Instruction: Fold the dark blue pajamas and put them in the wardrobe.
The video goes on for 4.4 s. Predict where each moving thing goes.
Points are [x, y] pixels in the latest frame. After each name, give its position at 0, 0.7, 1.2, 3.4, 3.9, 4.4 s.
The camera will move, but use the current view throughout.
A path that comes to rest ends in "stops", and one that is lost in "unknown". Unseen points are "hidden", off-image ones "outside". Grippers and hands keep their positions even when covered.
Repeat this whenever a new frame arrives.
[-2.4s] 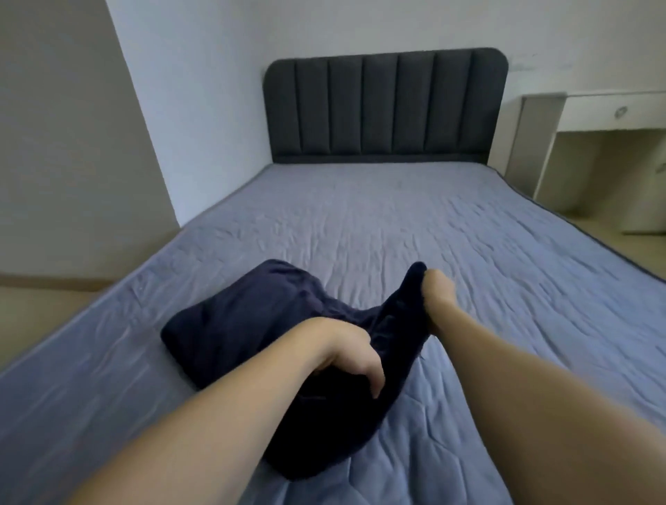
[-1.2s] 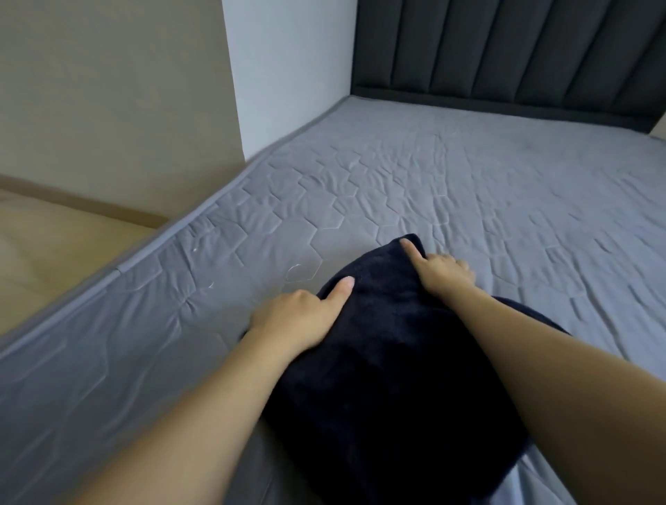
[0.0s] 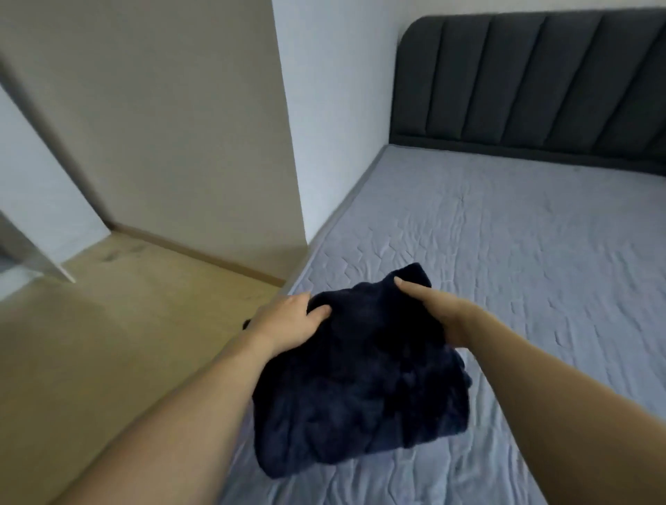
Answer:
dark blue pajamas: [359, 375] outside outside outside outside outside

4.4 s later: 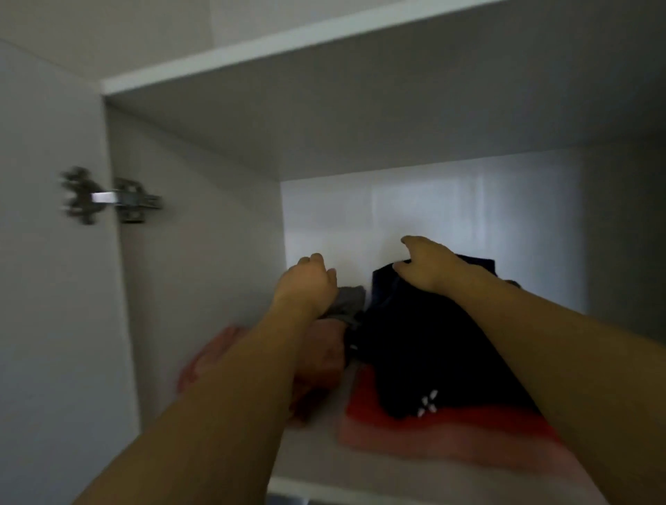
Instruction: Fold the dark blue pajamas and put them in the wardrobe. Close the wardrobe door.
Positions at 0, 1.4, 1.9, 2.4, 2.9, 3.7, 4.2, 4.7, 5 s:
white wardrobe door: [57, 302] outside outside [223, 442] [245, 438] hidden hidden hidden hidden

